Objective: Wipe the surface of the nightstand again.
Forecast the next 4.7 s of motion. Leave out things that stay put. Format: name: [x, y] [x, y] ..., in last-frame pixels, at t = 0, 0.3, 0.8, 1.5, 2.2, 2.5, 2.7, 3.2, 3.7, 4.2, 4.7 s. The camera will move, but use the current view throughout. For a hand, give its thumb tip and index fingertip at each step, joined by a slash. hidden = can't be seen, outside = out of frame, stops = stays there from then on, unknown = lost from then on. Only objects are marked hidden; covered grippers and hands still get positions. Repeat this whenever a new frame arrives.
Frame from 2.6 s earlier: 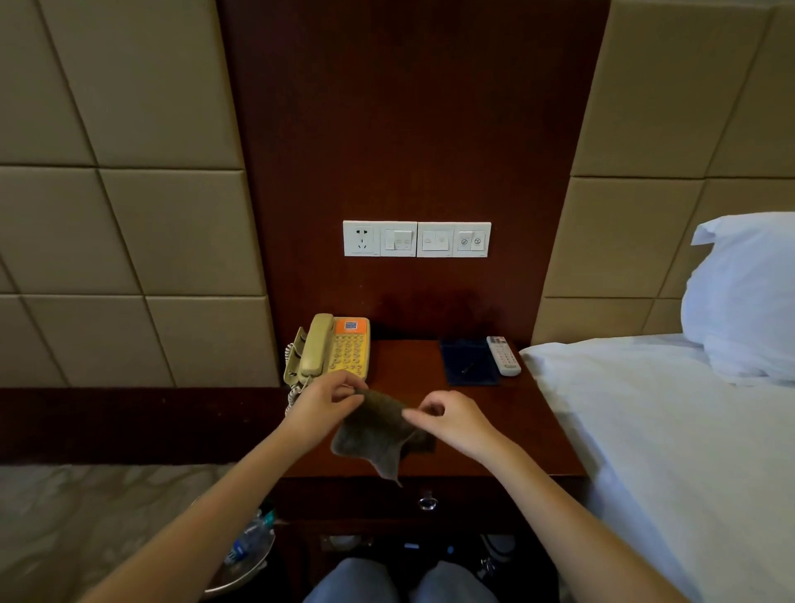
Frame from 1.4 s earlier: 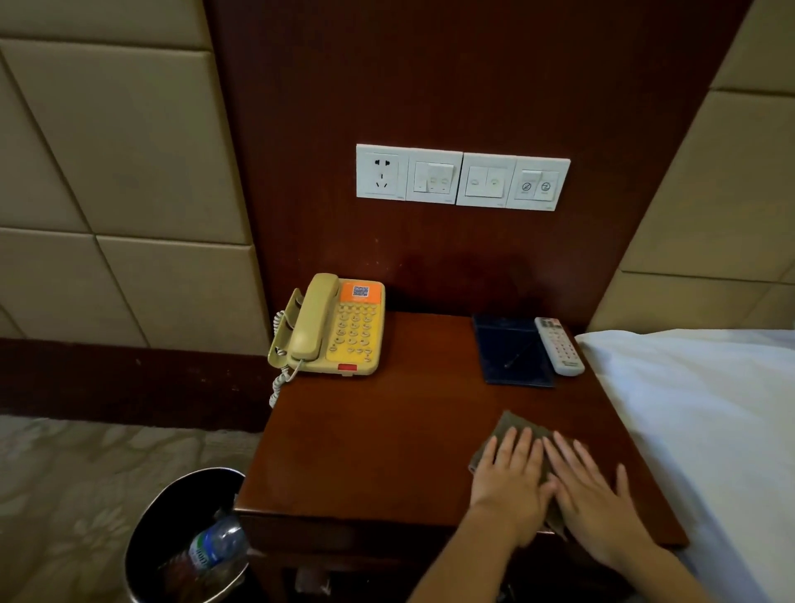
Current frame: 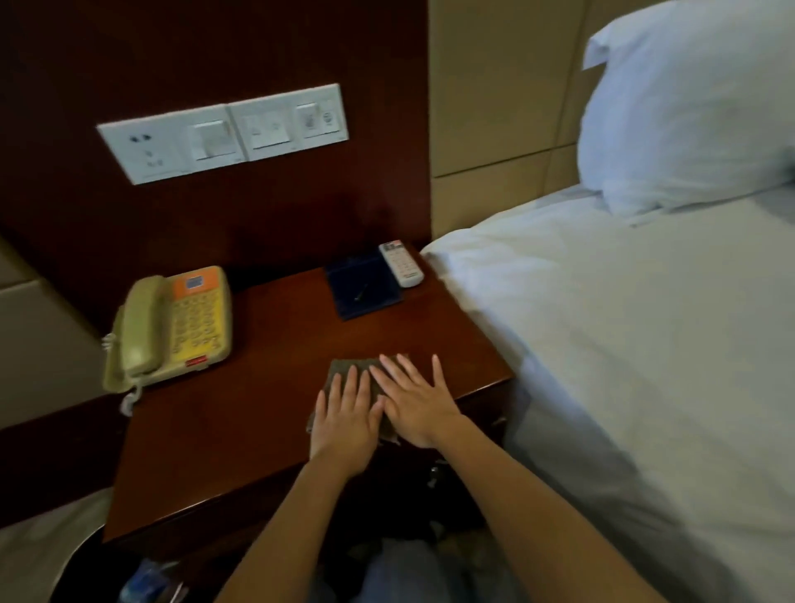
gray-brown cleaning cloth: [354, 398] [452, 390] [448, 364] [442, 356] [442, 356] [442, 356] [442, 356] [442, 356] [442, 356] [466, 356] [429, 341]
dark blue notepad holder: [363, 285] [363, 285] [363, 285] [350, 283] [272, 306] stops
white remote control: [401, 264] [401, 264] [401, 264] [401, 264] [401, 264] [401, 264] [398, 261] [330, 281] [315, 292] stops
left hand: [377, 396]/[363, 365] [474, 398]/[456, 362] [424, 324]/[428, 325] [337, 296]/[325, 293] [268, 341]/[261, 306] [277, 329]/[271, 293] [306, 324]/[316, 297] [288, 329]/[307, 300] [311, 330]/[315, 304] [458, 350]/[436, 319] [434, 327]/[417, 312]
right hand: [379, 393]/[370, 362] [473, 400]/[465, 359] [443, 326]/[446, 326] [364, 304]/[369, 292] [282, 337]/[287, 322] [328, 301]/[330, 278] [384, 287]/[395, 254] [325, 300]/[335, 276] [394, 316]/[401, 297] [432, 379]/[436, 339] [426, 340]/[420, 313]

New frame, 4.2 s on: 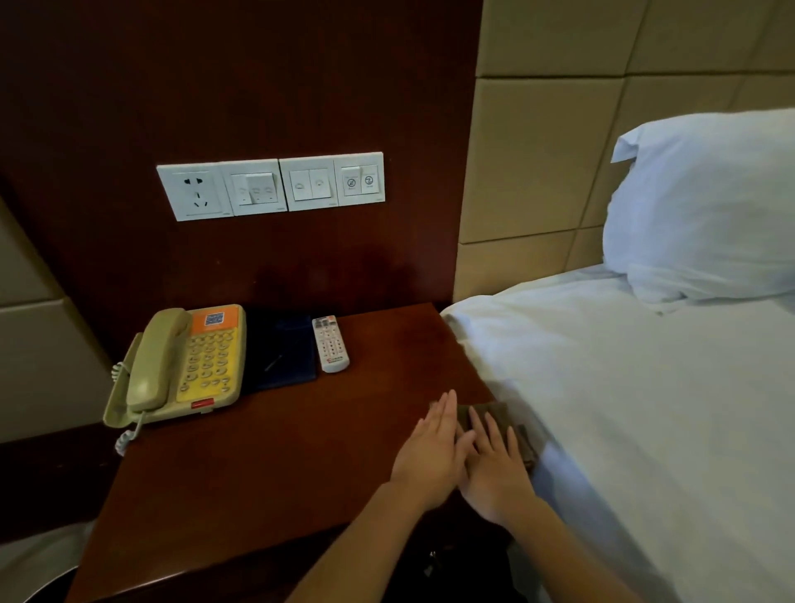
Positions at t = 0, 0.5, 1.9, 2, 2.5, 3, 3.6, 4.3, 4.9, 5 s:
gray-brown cleaning cloth: [484, 435] [445, 412] [412, 324] [421, 338] [457, 446] [417, 400] [391, 319] [467, 428] [401, 476] [378, 482]
left hand: [478, 429]/[455, 390] [453, 399]/[434, 378] [412, 327]/[405, 311] [419, 339]/[412, 321] [461, 454]/[448, 416] [416, 402]/[399, 375] [390, 318]/[380, 303] [465, 430]/[455, 396] [399, 503]/[388, 450] [378, 511]/[368, 455]
right hand: [448, 458]/[452, 410] [442, 410]/[436, 379] [414, 328]/[409, 311] [421, 341]/[416, 322] [466, 459]/[450, 415] [409, 404]/[404, 377] [393, 317]/[387, 303] [474, 430]/[462, 396] [379, 501]/[393, 446] [360, 530]/[372, 453]

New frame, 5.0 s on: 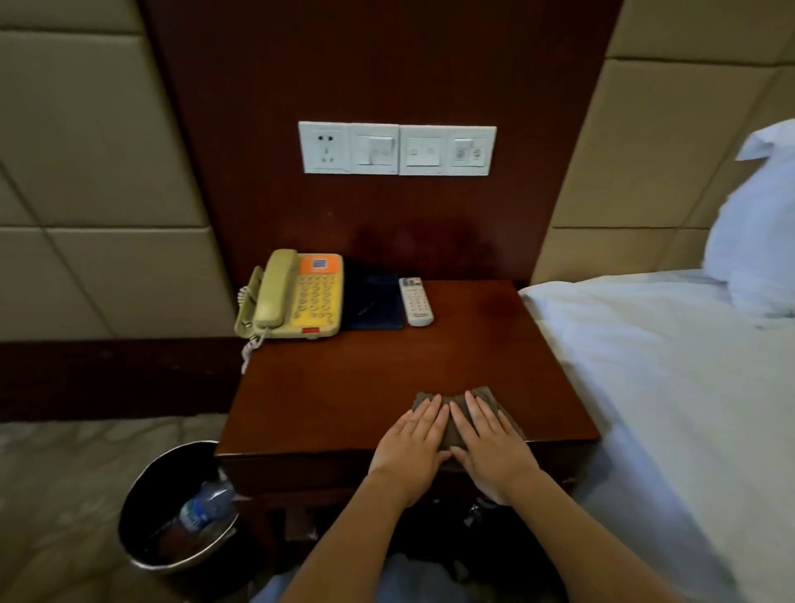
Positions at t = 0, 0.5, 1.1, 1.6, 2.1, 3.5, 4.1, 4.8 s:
gray-brown cleaning cloth: [457, 420] [326, 422] [226, 425] [257, 372] [248, 396] [293, 456] [233, 428] [517, 428]
left hand: [452, 444]/[446, 398] [313, 452]/[313, 403] [197, 450]/[188, 415] [256, 368]/[253, 380] [248, 394]/[259, 410] [323, 425]/[316, 442] [272, 415]/[240, 400] [483, 420]/[482, 386]
right hand: [448, 448]/[450, 398] [312, 450]/[319, 401] [200, 450]/[201, 407] [293, 398]/[296, 368] [298, 400]/[299, 368] [472, 435]/[467, 424] [454, 425]/[448, 415] [545, 419]/[539, 392]

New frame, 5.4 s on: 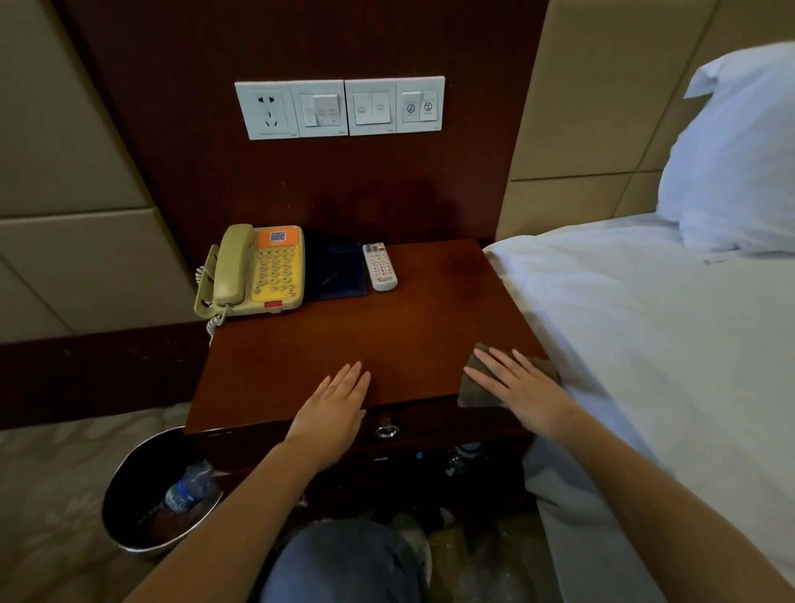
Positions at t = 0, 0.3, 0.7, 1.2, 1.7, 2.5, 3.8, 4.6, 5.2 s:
gray-brown cleaning cloth: [499, 379] [486, 378] [426, 400] [503, 381] [506, 364] [545, 394] [526, 359] [391, 360] [320, 375]
left hand: [366, 401]/[369, 360] [347, 394]/[349, 352] [353, 411]/[364, 365] [387, 405]/[393, 360] [379, 385]/[391, 354] [366, 386]/[388, 360] [339, 395]/[351, 360] [297, 389]/[293, 350] [258, 361]/[237, 336]
right hand: [504, 394]/[471, 360] [477, 411]/[451, 351] [404, 459]/[403, 382] [493, 425]/[495, 357] [492, 349]/[517, 333] [546, 357]/[549, 377] [501, 354]/[559, 351] [344, 350]/[377, 322] [270, 373]/[297, 340]

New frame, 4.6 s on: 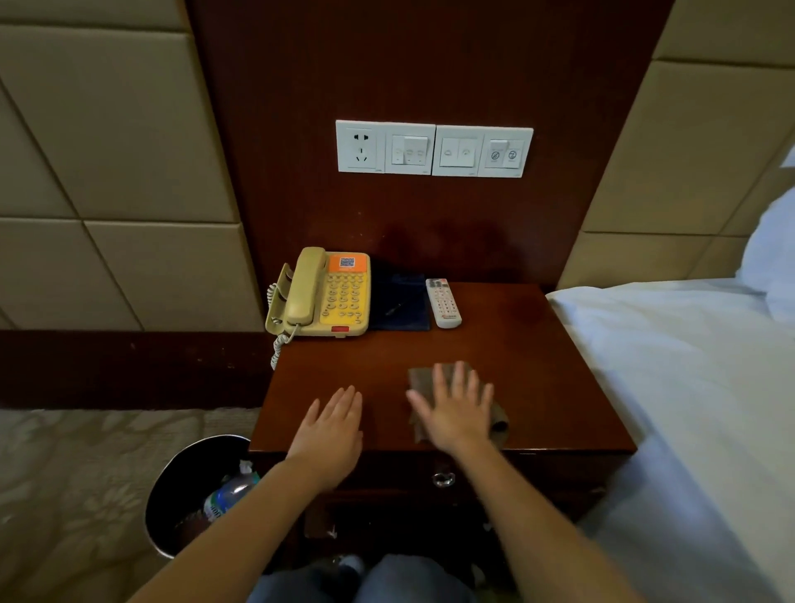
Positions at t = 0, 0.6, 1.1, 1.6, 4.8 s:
gray-brown cleaning cloth: [455, 404] [382, 407] [437, 393] [461, 356] [400, 356]
left hand: [362, 422]/[359, 381] [327, 388]/[307, 358] [431, 396]/[427, 363] [450, 365]/[446, 335] unknown
right hand: [411, 388]/[442, 361] [335, 400]/[360, 369] [435, 384]/[439, 354] [458, 350]/[469, 328] unknown

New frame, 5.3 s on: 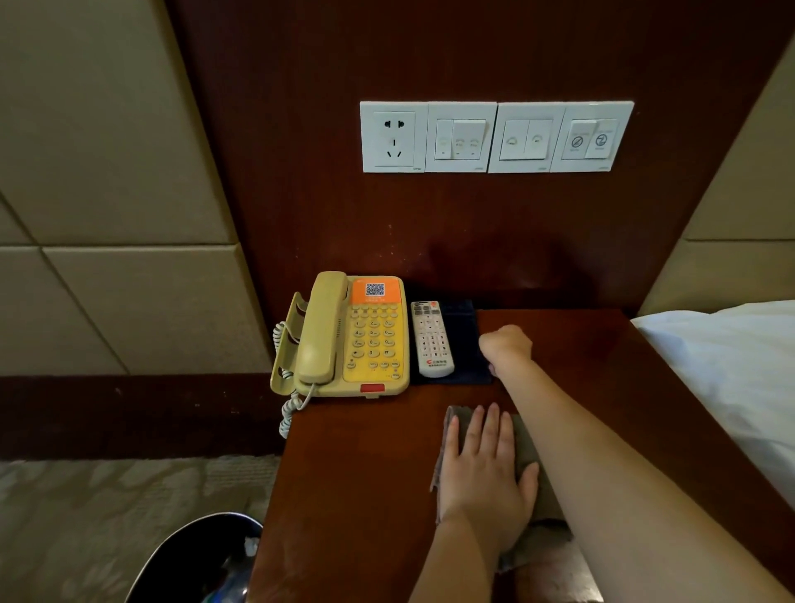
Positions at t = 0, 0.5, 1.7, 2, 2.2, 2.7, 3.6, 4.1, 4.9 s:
dark blue notepad holder: [453, 342] [453, 339] [535, 337] [535, 337] [531, 334] [484, 353] [602, 348] [607, 347] [613, 352]
right hand: [486, 343]/[493, 345] [470, 350]/[484, 354] [421, 327]/[438, 338] [461, 329]/[474, 323] [514, 348]/[556, 331] [456, 373]/[498, 347] [581, 361]/[634, 350] [589, 362]/[641, 354] [641, 343]/[652, 336]

